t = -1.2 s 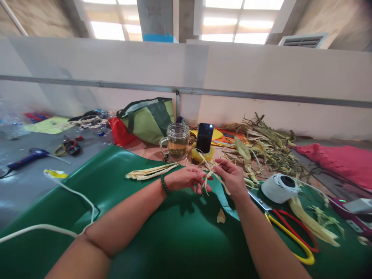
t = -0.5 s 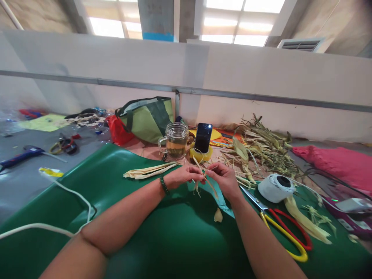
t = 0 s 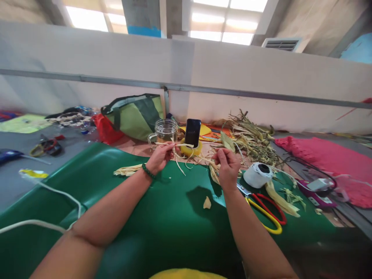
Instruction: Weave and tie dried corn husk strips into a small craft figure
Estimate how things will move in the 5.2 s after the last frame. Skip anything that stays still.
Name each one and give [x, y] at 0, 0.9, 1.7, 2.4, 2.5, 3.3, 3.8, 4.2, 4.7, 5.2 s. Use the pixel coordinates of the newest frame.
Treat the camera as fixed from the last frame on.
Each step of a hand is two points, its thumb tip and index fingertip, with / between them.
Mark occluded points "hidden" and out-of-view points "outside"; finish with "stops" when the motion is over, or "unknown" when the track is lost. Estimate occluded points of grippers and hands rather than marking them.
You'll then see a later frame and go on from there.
knotted corn husk figure: [181, 157] [177, 180] [177, 180] [177, 180] [177, 180] hidden hidden hidden hidden hidden
small corn husk scrap: [207, 203] [201, 178] [193, 172] [195, 174] stops
left hand: [177, 146]/[176, 146] [190, 158]/[187, 159] [199, 173]/[197, 177] [201, 177]/[198, 180] [200, 176]/[197, 180] [199, 176]/[197, 180] [201, 175]/[199, 179] [198, 175]/[196, 179] [198, 176]/[197, 183] [199, 173]/[196, 182]
right hand: [219, 149]/[216, 152] [203, 173]/[200, 177] [196, 178]/[193, 176] [197, 175]/[199, 179] [196, 177]/[196, 179] [198, 176]/[195, 180] [200, 174]/[201, 176] [198, 175]/[195, 176] [198, 175]/[197, 178] [198, 177]/[195, 176]

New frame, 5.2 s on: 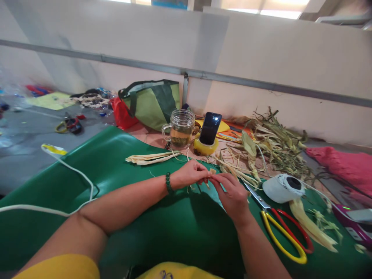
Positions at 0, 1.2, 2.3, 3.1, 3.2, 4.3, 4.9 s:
small corn husk scrap: [212, 173] [211, 176] [210, 179] [211, 181] [212, 182] [229, 190] [204, 171]
left hand: [214, 174]/[209, 183] [212, 173]/[207, 183] [210, 176]/[206, 185] [213, 176]/[207, 184] [213, 177]/[207, 185] [209, 176]/[205, 180] [209, 151]/[210, 168]
right hand: [213, 179]/[209, 177] [213, 179]/[211, 179] [214, 179]/[212, 178] [213, 181]/[212, 180] [213, 181]/[211, 181] [227, 189]/[224, 191] [215, 186]/[207, 184]

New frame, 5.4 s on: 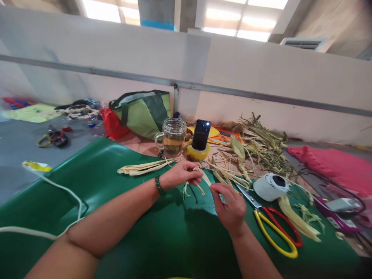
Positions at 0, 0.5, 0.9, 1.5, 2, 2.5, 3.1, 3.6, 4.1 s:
brownish dried corn husk: [220, 174] [220, 174] [228, 164] [203, 182] [210, 207] [208, 211] stops
pale split corn husk: hidden [231, 173] [225, 175] [217, 179] [263, 171] [219, 183] [214, 178] [220, 169] [249, 191]
left hand: [208, 176]/[202, 180] [205, 175]/[207, 171] [209, 184]/[209, 180] [208, 181]/[205, 180] [217, 194]/[213, 192] [217, 191]/[210, 194] [214, 188]/[210, 194] [212, 177]/[208, 190] [196, 182]/[192, 184]
right hand: [213, 188]/[209, 189] [224, 187]/[222, 182] [229, 183]/[227, 188] [228, 185]/[224, 173] [262, 169]/[257, 177] [217, 172]/[221, 183] [215, 176]/[213, 181] [224, 173]/[224, 175] [247, 169]/[244, 165]

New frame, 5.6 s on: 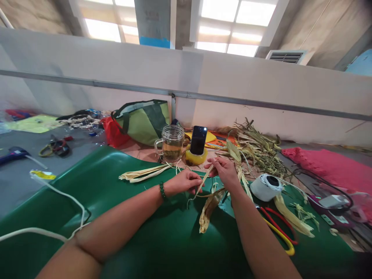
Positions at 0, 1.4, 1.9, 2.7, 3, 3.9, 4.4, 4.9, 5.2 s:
broad greenish corn husk: [233, 151] [233, 151] [231, 147] [198, 155] [190, 152] [193, 154] [194, 161] [192, 158] [193, 158]
left hand: [207, 183]/[202, 188] [185, 165]/[180, 169] [187, 168]/[184, 172] [197, 163]/[194, 166] [194, 161]/[187, 168] [197, 168]/[191, 171] [196, 170]/[190, 173] [195, 169]/[192, 172] [190, 165]/[185, 167]
right hand: [209, 157]/[208, 162] [227, 162]/[225, 164] [231, 155]/[236, 153] [202, 162]/[203, 164] [190, 171]/[194, 172] [198, 167]/[200, 175] [197, 170]/[197, 174] [197, 168]/[198, 174] [197, 171]/[197, 178]

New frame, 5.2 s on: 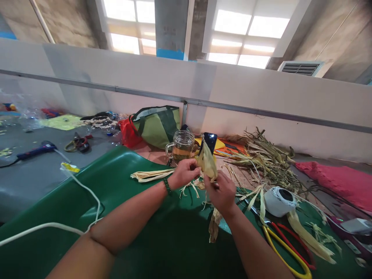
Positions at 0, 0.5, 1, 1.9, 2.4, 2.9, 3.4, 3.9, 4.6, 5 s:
broad greenish corn husk: [207, 162] [277, 152] hidden hidden hidden hidden hidden hidden hidden hidden
long narrow corn husk strip: hidden [192, 160] [196, 164] [194, 167] [196, 167] [198, 163] [204, 168] [205, 174] [234, 196] [275, 228]
red and yellow scissors: [274, 232] [274, 232] [274, 232] [274, 232] [274, 232] [274, 232] [274, 228] [283, 258] outside outside
left hand: [200, 169]/[195, 172] [196, 155]/[191, 157] [204, 166]/[200, 170] [205, 164]/[203, 168] [205, 163]/[203, 167] [202, 161]/[200, 167] [206, 169]/[209, 168] [216, 178]/[210, 175] [242, 200]/[233, 199] [286, 233]/[262, 222]
right hand: [207, 176]/[207, 183] [259, 156]/[254, 163] [204, 170]/[201, 176] [206, 170]/[204, 176] [206, 168]/[207, 177] [212, 171]/[207, 176] [277, 239]/[272, 229] outside/[289, 255] outside unknown

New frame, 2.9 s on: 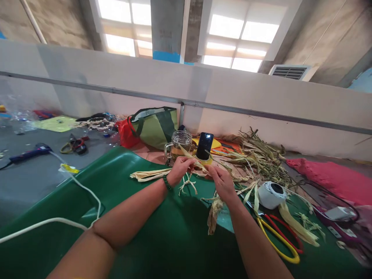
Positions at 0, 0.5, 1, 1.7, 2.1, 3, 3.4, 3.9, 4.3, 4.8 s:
long narrow corn husk strip: [196, 160] [201, 165] [203, 171] [230, 189] [265, 214] [266, 246] [281, 273] [281, 278] [253, 227] [220, 183]
red and yellow scissors: [269, 224] [267, 219] [275, 245] outside outside outside outside outside outside [280, 239]
left hand: [199, 159]/[198, 165] [204, 166]/[206, 165] [213, 174]/[208, 171] [237, 192]/[229, 192] [275, 217]/[255, 210] [269, 247]/[253, 245] [289, 275]/[271, 272] outside [266, 232]/[249, 226] [230, 187]/[221, 185]
right hand: [209, 168]/[205, 173] [270, 229]/[265, 220] [301, 275]/[280, 243] outside unknown

